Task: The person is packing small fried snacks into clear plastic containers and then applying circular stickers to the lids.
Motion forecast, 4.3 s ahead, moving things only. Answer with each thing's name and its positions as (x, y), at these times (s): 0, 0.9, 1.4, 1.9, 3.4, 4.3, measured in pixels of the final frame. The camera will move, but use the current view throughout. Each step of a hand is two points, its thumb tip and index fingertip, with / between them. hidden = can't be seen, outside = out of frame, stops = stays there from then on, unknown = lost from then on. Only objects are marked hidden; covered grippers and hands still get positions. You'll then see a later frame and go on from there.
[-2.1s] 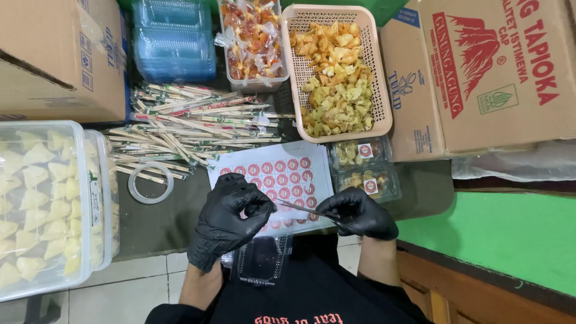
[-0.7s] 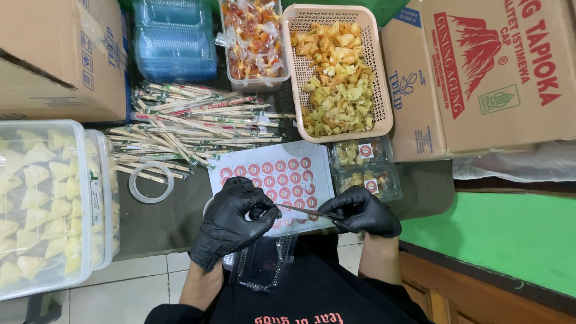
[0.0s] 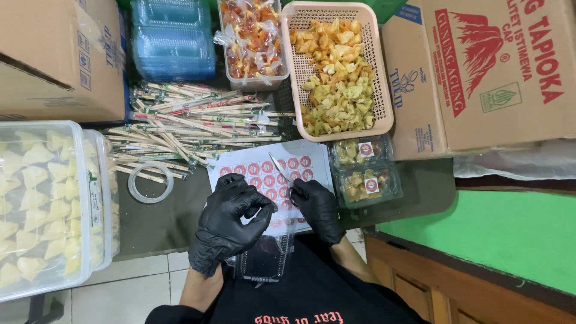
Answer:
clear plastic clamshell container: (265, 252) (264, 247) (265, 243) (271, 239) (270, 233) (273, 231)
left hand: (270, 202)/(266, 214) (277, 197)/(265, 212) (285, 202)/(274, 208) (288, 205)/(272, 215) (280, 194)/(268, 206) (285, 197)/(271, 208)
right hand: (292, 194)/(294, 182) (277, 200)/(280, 192) (282, 198)/(284, 201) (288, 195)/(289, 204) (285, 199)/(292, 190) (287, 191)/(290, 194)

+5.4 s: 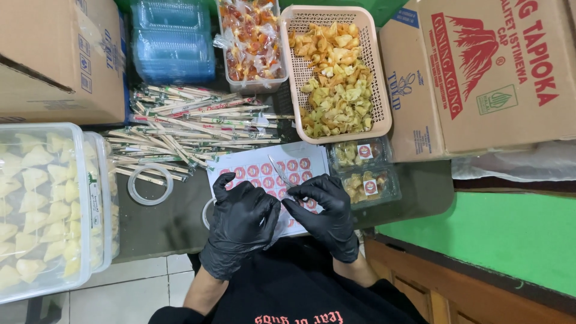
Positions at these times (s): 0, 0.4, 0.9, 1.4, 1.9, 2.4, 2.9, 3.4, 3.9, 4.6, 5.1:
clear plastic clamshell container: (274, 230) (275, 230) (281, 229) (282, 236) (282, 238) (283, 243) (290, 236) (292, 244) (284, 255) (283, 257) (286, 249)
left hand: (278, 201)/(265, 213) (276, 202)/(265, 212) (279, 208)/(268, 214) (280, 212)/(273, 214) (280, 213)/(272, 218) (293, 218)/(284, 222) (302, 233)/(286, 225) (296, 244)/(294, 231) (297, 239)/(292, 227) (299, 234)/(293, 231) (294, 234)/(283, 231)
right hand: (285, 198)/(290, 190) (292, 193)/(291, 195) (295, 197)/(291, 202) (300, 201)/(294, 198) (291, 209)/(292, 207) (294, 212)/(296, 216) (300, 215)/(298, 217) (304, 223)/(299, 223) (312, 225)/(307, 225) (293, 238)/(298, 239) (297, 224)/(299, 230)

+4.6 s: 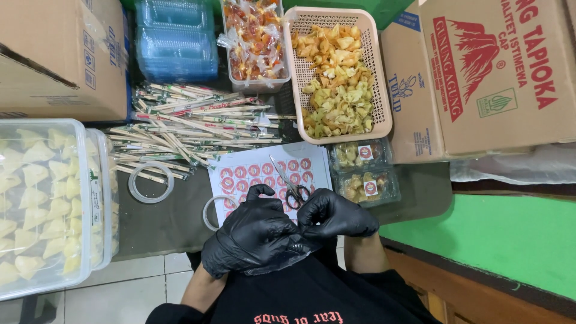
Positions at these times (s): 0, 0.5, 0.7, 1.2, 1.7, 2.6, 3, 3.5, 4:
clear plastic clamshell container: (286, 255) (289, 248) (287, 247) (287, 248) (289, 243) (273, 236) (288, 236) stops
left hand: (302, 233)/(296, 230) (298, 232)/(286, 229) (292, 229)/(279, 231) (296, 232)/(284, 234) (294, 232)/(282, 235) (290, 230)/(273, 226) (304, 217)/(286, 220) (297, 233)/(280, 223) (294, 234)/(275, 222)
right hand: (296, 237)/(301, 238) (299, 223)/(302, 229) (301, 220)/(299, 224) (293, 233)/(297, 232) (293, 226)/(295, 225) (308, 194)/(307, 196) (299, 221)/(295, 212) (295, 213)/(295, 216) (291, 215)/(292, 212)

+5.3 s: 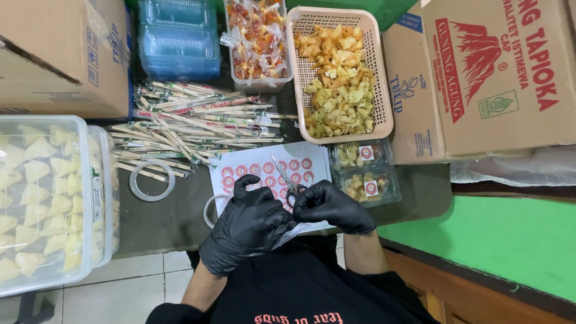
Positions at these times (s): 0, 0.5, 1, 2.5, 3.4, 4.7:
clear plastic clamshell container: (290, 232) (291, 234) (279, 216) (276, 197) (312, 211) (293, 159)
left hand: (296, 233)/(279, 221) (295, 247)/(285, 229) (299, 232)/(278, 213) (256, 174)/(264, 171) (282, 251)/(295, 242) (230, 183)/(254, 156)
right hand: (291, 213)/(292, 215) (290, 221)/(293, 219) (291, 209)/(293, 212) (347, 234)/(354, 251) (342, 209)/(350, 225) (326, 168)/(322, 166)

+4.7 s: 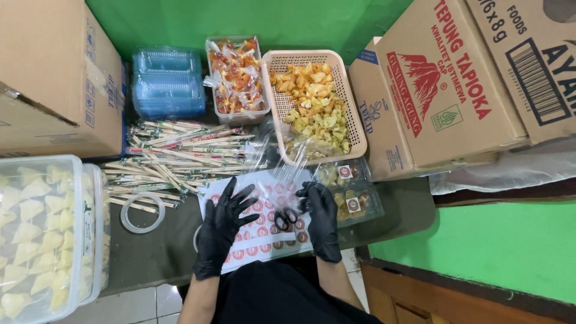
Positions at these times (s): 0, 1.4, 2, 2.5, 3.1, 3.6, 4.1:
clear plastic clamshell container: (275, 180) (256, 198) (256, 177) (261, 168) (260, 172) (266, 173) (258, 168)
golden fried snack: hidden (319, 90) (306, 102) (256, 193) (251, 200) (255, 199) (251, 190)
golden fried snack: hidden hidden hidden hidden hidden (317, 80) (309, 141)
left hand: (215, 206)/(238, 180) (248, 212)/(244, 192) (242, 181)/(249, 173) (242, 171)/(263, 171) (240, 183)/(258, 172) (245, 181)/(264, 174) (236, 171)/(246, 169)
right hand: (306, 186)/(303, 184) (315, 94)/(317, 86) (302, 106)/(302, 96) (258, 192)/(256, 195) (312, 84)/(303, 73) (322, 83)/(316, 79) (295, 145)/(293, 140)

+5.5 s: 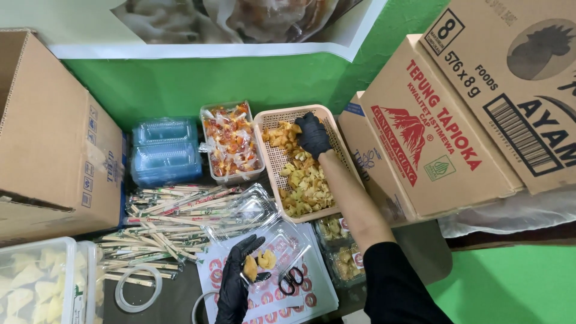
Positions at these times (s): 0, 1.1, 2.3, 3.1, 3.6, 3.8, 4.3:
clear plastic clamshell container: (259, 238) (246, 234) (248, 235) (242, 242) (247, 239) stops
golden fried snack: (250, 268) (244, 269) (242, 267) (236, 274) (237, 269) stops
golden fried snack: (266, 260) (257, 270) (255, 268) (251, 276) (252, 272) stops
golden fried snack: hidden hidden (291, 139) (260, 252) (265, 245) stops
left hand: (235, 248)/(253, 237) (246, 260)/(251, 239) (233, 252)/(248, 238) (235, 263)/(241, 241) (221, 253)/(244, 238) (230, 256)/(242, 238) (226, 254)/(241, 238)
right hand: (299, 135)/(294, 123) (264, 252)/(255, 249) (289, 145)/(289, 132) (264, 249)/(258, 239) (281, 203)/(278, 195) (309, 159)/(307, 147) (304, 158)/(305, 150)

